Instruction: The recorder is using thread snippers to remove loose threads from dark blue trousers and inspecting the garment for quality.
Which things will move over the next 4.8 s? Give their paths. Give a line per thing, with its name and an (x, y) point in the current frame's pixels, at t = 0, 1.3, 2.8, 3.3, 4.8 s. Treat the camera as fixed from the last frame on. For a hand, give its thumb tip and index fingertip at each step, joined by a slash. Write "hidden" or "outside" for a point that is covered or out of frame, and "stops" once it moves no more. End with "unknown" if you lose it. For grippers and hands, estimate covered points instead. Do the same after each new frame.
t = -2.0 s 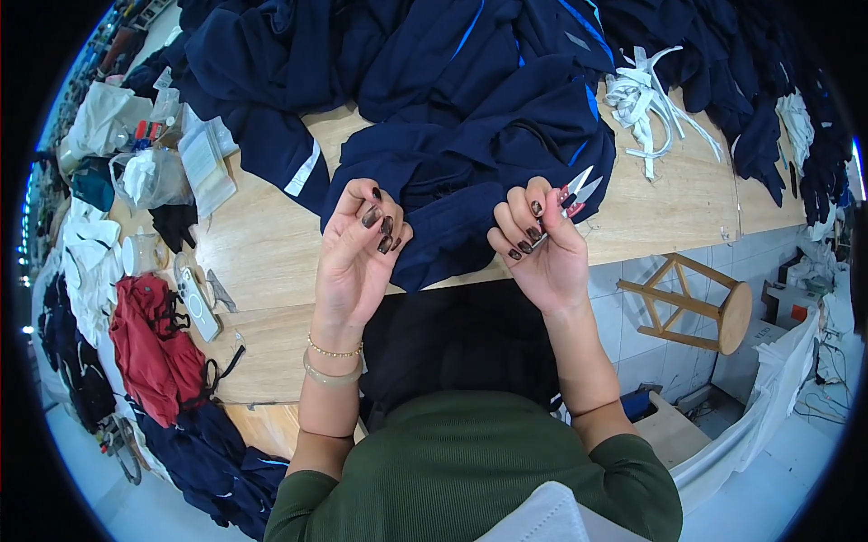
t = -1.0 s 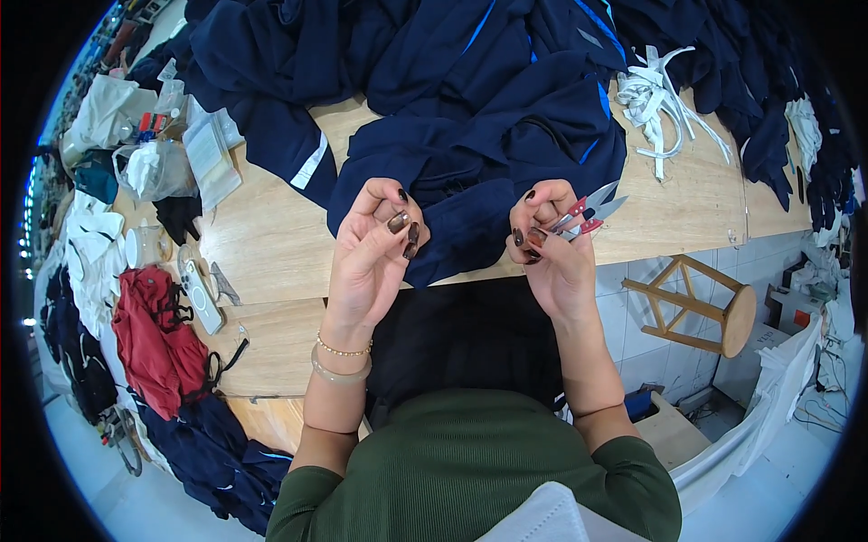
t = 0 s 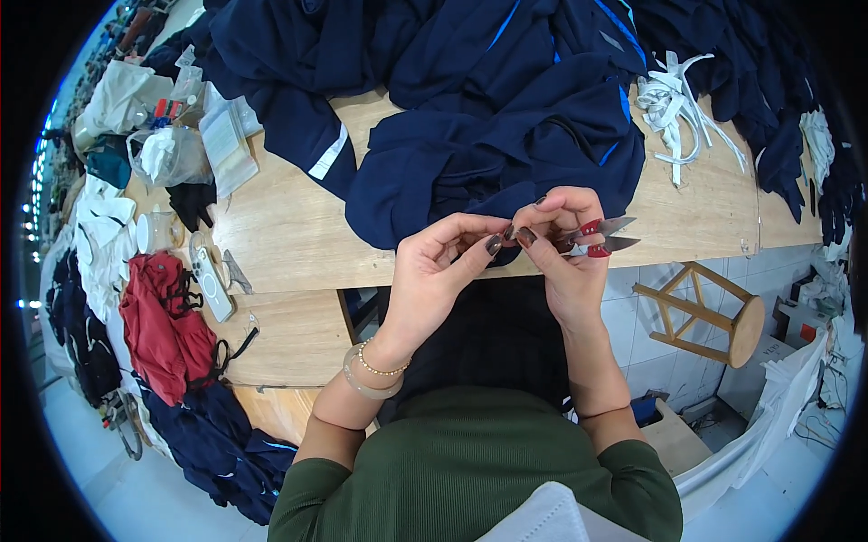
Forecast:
red-handled thread snippers: (591, 238) (569, 253) (622, 185) (578, 155) (580, 120)
left hand: (494, 245)/(506, 222) (488, 231)/(498, 222) (459, 246)/(447, 208) (427, 224)/(434, 198) (441, 208)/(455, 203)
right hand: (525, 237)/(547, 203) (513, 234)/(521, 208) (591, 174)/(567, 187) (563, 191)/(578, 192) (555, 134)/(543, 127)

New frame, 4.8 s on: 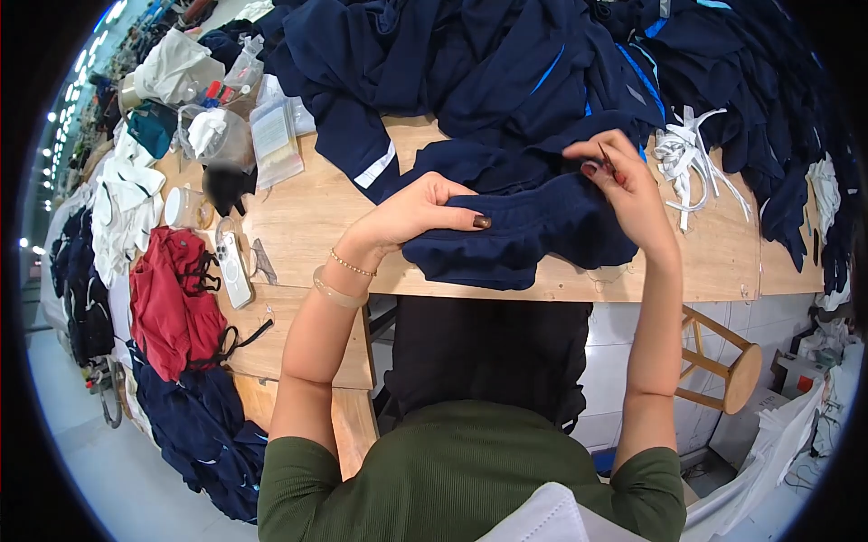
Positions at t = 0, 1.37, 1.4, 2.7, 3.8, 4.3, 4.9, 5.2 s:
red-handled thread snippers: (605, 164) (658, 191) (653, 200) (597, 187) (524, 204) stops
dark blue trousers: (522, 201) (523, 187) (524, 190) (516, 198) (508, 198) stops
left hand: (480, 226)/(492, 224) (373, 193)/(400, 170) (372, 190)/(406, 164) (434, 160)/(442, 159) (451, 195)/(448, 182) (487, 228)/(476, 214) (485, 226)/(484, 209) (413, 180)/(411, 177)
right hand: (583, 174)/(573, 167) (624, 197)/(614, 184) (624, 202)/(613, 187) (576, 181)/(568, 170) (514, 208)/(512, 203) stops

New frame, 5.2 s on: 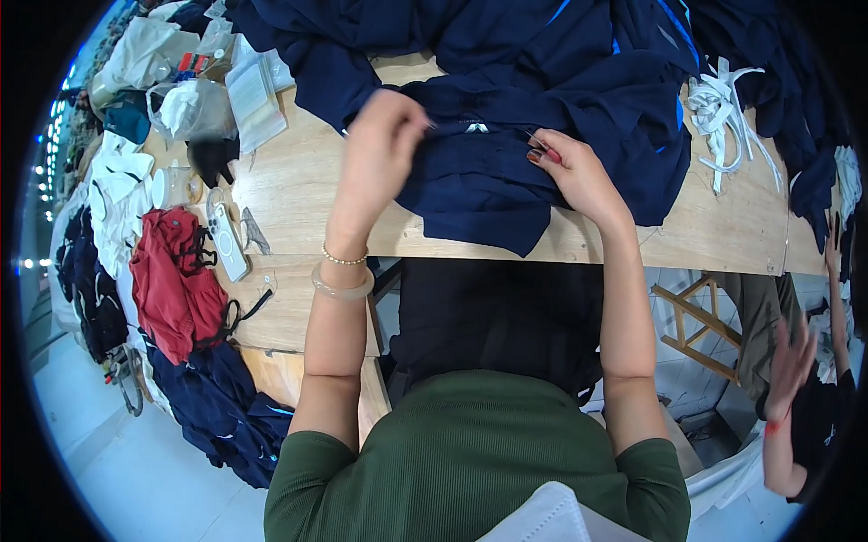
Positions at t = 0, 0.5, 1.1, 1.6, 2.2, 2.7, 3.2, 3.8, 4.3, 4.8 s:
red-handled thread snippers: (548, 152) (501, 142) (498, 129) (496, 127) (498, 129) (490, 141) (544, 148) (547, 151) (546, 151) (600, 138)
dark blue trousers: (519, 145) (525, 125) (556, 128) (554, 128) (552, 126) (540, 127) (522, 137) stops
left hand: (411, 122)/(409, 118) (467, 174)/(466, 157) (459, 154)/(454, 155) (451, 146)/(451, 150) (454, 141)/(455, 145) (425, 153)/(425, 161) (418, 150)/(415, 133) (397, 120)/(393, 117) (491, 164)/(491, 156) (484, 156)/(486, 152)
right hand: (537, 155)/(534, 147) (503, 151)/(501, 145) (496, 143)/(500, 137) (493, 139)/(498, 136) (495, 141)/(500, 137) (489, 152)/(490, 148) (533, 155)/(533, 150) (536, 158)/(534, 147) (534, 155)/(532, 149) (581, 134)/(580, 134)

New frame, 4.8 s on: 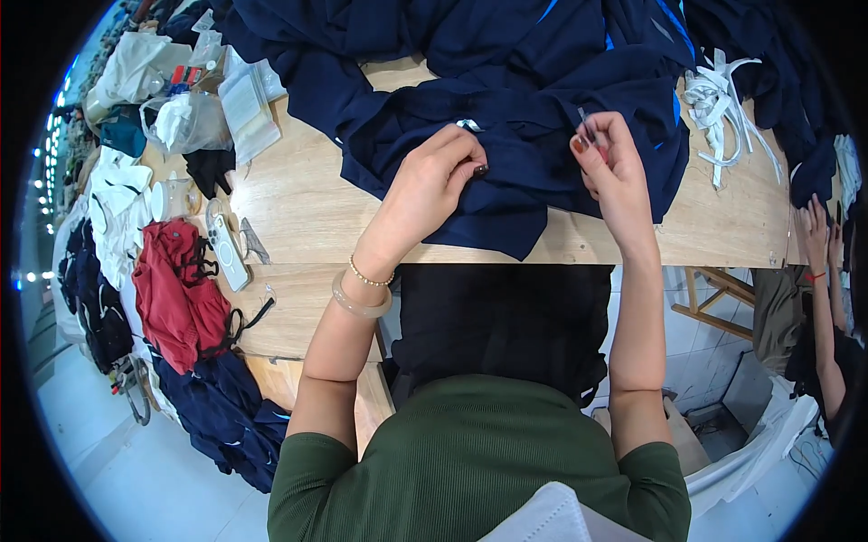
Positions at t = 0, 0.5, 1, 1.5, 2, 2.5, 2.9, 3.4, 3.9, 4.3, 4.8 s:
red-handled thread snippers: (593, 141) (550, 171) (526, 164) (538, 159) (527, 160) (570, 145) (566, 149) (539, 160) (527, 158) (530, 152) (528, 144)
left hand: (474, 165)/(476, 161) (481, 150)/(480, 147) (482, 149)/(480, 147) (479, 143)/(477, 144) (480, 141)/(479, 143) (460, 157)/(458, 136) (474, 172)/(469, 166) (469, 151)/(470, 147) (474, 150)/(471, 146) (470, 148)/(469, 146) (445, 143)/(449, 141)
right hand: (573, 138)/(572, 138) (545, 177)/(552, 163) (525, 170)/(533, 157) (535, 166)/(542, 152) (525, 165)/(531, 154) (564, 149)/(567, 139) (562, 157)/(567, 146) (533, 169)/(546, 155) (518, 169)/(532, 155) (523, 163)/(536, 148) (528, 150)/(542, 137)

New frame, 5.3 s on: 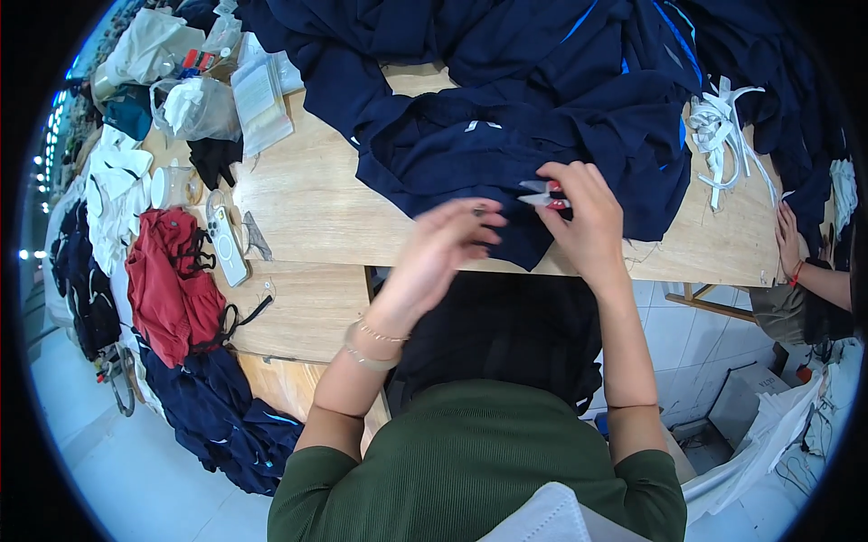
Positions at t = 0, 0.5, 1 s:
red-handled thread snippers: (552, 195) (595, 238) (604, 217)
dark blue trousers: (522, 152) (534, 157) (538, 159)
left hand: (466, 203)/(483, 199) (509, 181)/(528, 188) (507, 191)/(524, 197)
right hand: (545, 202)/(554, 176) (562, 218)/(567, 196) (586, 226)/(608, 212)

